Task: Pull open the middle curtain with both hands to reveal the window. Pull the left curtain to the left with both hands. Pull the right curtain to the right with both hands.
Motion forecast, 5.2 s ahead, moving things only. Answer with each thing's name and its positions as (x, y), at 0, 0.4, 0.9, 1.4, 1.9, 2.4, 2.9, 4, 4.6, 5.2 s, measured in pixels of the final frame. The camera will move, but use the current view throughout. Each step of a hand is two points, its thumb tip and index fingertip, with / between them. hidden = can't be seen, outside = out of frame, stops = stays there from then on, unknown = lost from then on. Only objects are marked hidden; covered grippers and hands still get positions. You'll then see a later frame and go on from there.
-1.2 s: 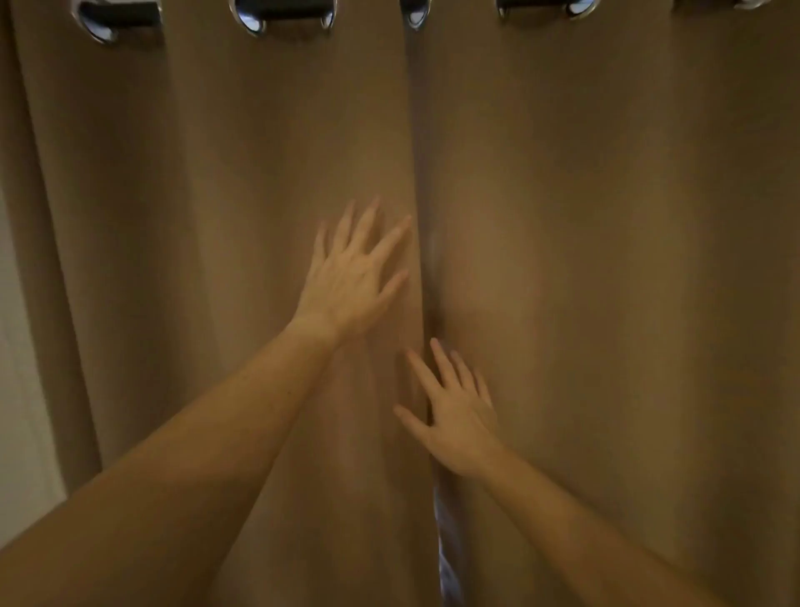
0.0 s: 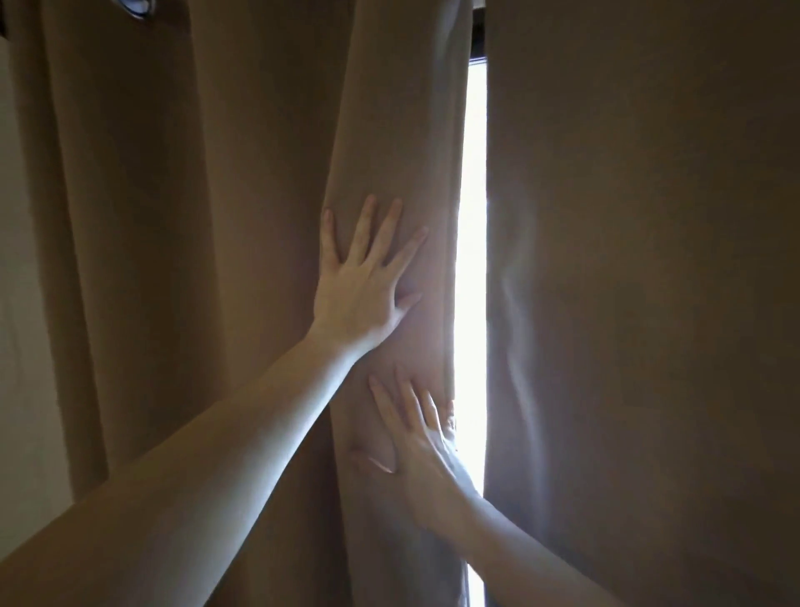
brown curtain panel: (269, 288) (214, 284) (172, 290) (122, 296) (96, 296) (105, 316) (122, 342) (191, 324) hidden hidden
brown curtain panel: (644, 288) (644, 288) (644, 288) (644, 288) (644, 288) (644, 288) (644, 288) (644, 288) (746, 347) outside
left hand: (420, 286)/(422, 221) (327, 285)/(323, 225) (223, 285)/(213, 228) (137, 290)/(125, 237) (105, 288)/(91, 238) (102, 288)/(100, 250) (167, 297)/(164, 256) (491, 263)/(487, 206) (608, 259)/(595, 193) (751, 251)/(738, 181)
right hand: (357, 447)/(379, 373) (265, 428)/(290, 362) (154, 421)/(184, 356) (72, 417)/(102, 356) (37, 412)/(71, 354) (69, 435)/(90, 375) (166, 464)/(177, 400) (445, 462)/(452, 393) (522, 437)/(535, 378) (644, 432)/(653, 372)

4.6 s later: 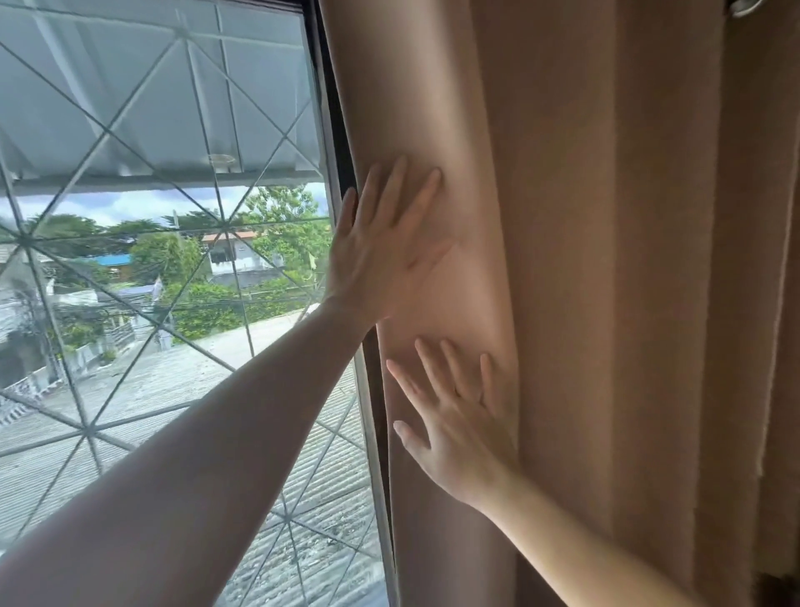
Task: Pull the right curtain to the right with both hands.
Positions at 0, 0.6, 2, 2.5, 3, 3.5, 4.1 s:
brown curtain panel: (575, 288) (622, 259) (734, 230) (768, 218) (792, 215) (792, 220) (751, 247)
left hand: (447, 232)/(426, 170) (528, 221)/(514, 168) (701, 213)/(678, 162) (738, 207)/(721, 159) (758, 204)/(740, 161) (748, 203)/(736, 164) (703, 213)/(699, 174)
right hand: (396, 419)/(396, 357) (479, 378)/(475, 327) (646, 315)/(645, 282) (684, 304)/(679, 273) (704, 290)/(702, 263) (698, 300)/(694, 272) (650, 328)/(648, 294)

